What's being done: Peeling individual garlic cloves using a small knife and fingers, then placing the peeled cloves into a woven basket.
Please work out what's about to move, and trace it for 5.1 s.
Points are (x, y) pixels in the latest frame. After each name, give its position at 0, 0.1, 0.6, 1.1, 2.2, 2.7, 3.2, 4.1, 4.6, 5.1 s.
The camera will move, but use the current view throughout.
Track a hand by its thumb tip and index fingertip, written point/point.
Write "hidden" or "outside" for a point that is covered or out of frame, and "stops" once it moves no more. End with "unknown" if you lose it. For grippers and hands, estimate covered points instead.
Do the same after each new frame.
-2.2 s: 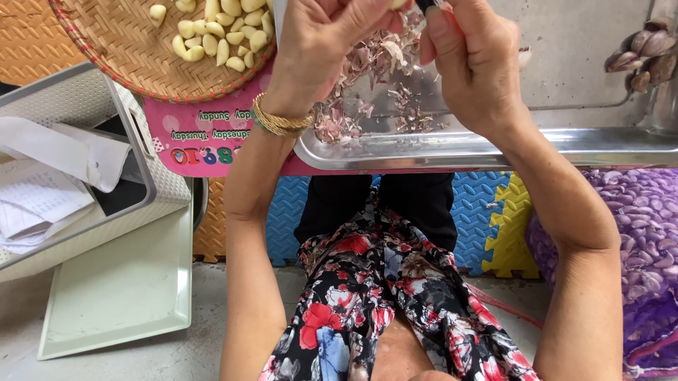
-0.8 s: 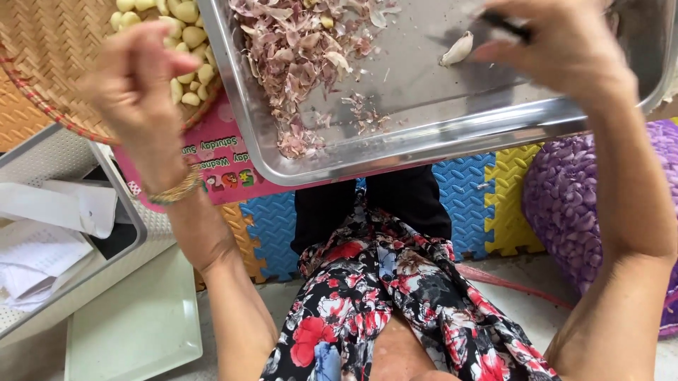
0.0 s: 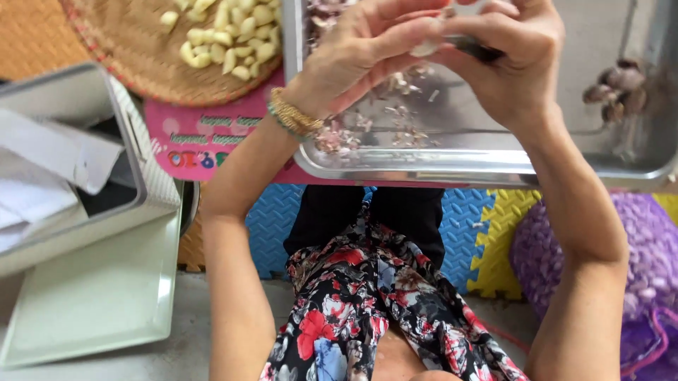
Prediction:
small black-handled knife: (479, 50) (486, 57) (509, 45) (488, 36) (476, 30) (506, 37) (500, 40) (501, 36) (489, 42) (467, 36)
garlic clove with pale papery skin: (432, 40) (441, 39) (465, 38) (458, 20) (452, 18) (454, 46) (457, 41) (456, 39) (456, 30) (446, 15)
left hand: (420, 35)/outside (427, 43)/(448, 2) (462, 56)/(465, 15) (458, 42)/(454, 1) (444, 49)/(451, 2) (451, 62)/(457, 34) (449, 64)/(459, 23) (449, 69)/(458, 17) (449, 59)/(452, 12) (443, 44)/(443, 4)
right hand: (423, 58)/(438, 32) (433, 76)/(450, 42) (459, 63)/(477, 38) (452, 51)/(459, 56) (474, 46)/(478, 1) (460, 49)/(470, 37) (461, 52)/(467, 19) (461, 54)/(463, 32) (448, 63)/(460, 37) (475, 48)/(468, 10)

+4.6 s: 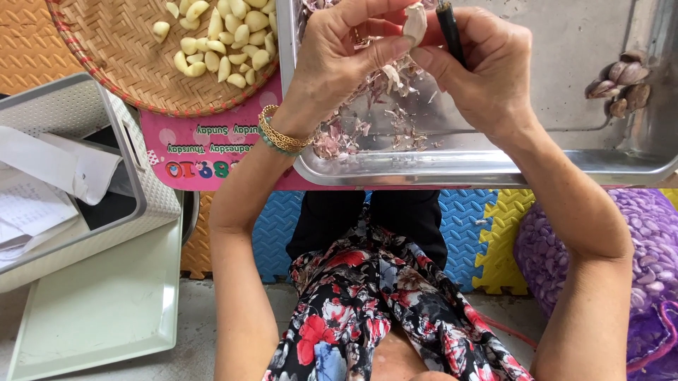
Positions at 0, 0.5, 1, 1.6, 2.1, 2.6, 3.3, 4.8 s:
small black-handled knife: (450, 32) (426, 28) (425, 35) (423, 34) (435, 49) (438, 49) (431, 23) (421, 44)
garlic clove with pale papery skin: (414, 23) (403, 8) (398, 8) (398, 11) (403, 10) (401, 9) (405, 23) (397, 19)
left hand: (411, 53)/(407, 5) (404, 38)/outside (404, 31)/(391, 5) (408, 29)/outside (405, 25)/outside (399, 21)/(399, 6) (397, 33)/(403, 10) (407, 32)/(395, 11)
right hand: (412, 58)/(420, 30) (436, 40)/(424, 2) (429, 47)/(418, 4) (429, 43)/outside (438, 33)/outside (439, 34)/outside (441, 37)/(426, 0) (424, 53)/(415, 8)

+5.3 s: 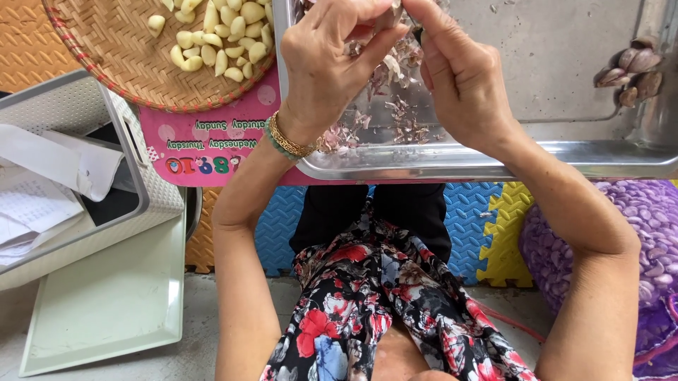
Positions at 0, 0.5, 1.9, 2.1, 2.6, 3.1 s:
small black-handled knife: (418, 35) (419, 28) (435, 44) (435, 42) (441, 41) (442, 28)
left hand: (405, 30)/(387, 5) (404, 25)/outside (403, 33)/outside (402, 33)/(398, 1) (394, 30)/(402, 2) (388, 25)/outside
right hand: (422, 48)/(409, 0) (425, 42)/outside (437, 40)/(423, 2) (440, 36)/(423, 1) (452, 28)/outside (449, 22)/(439, 5)

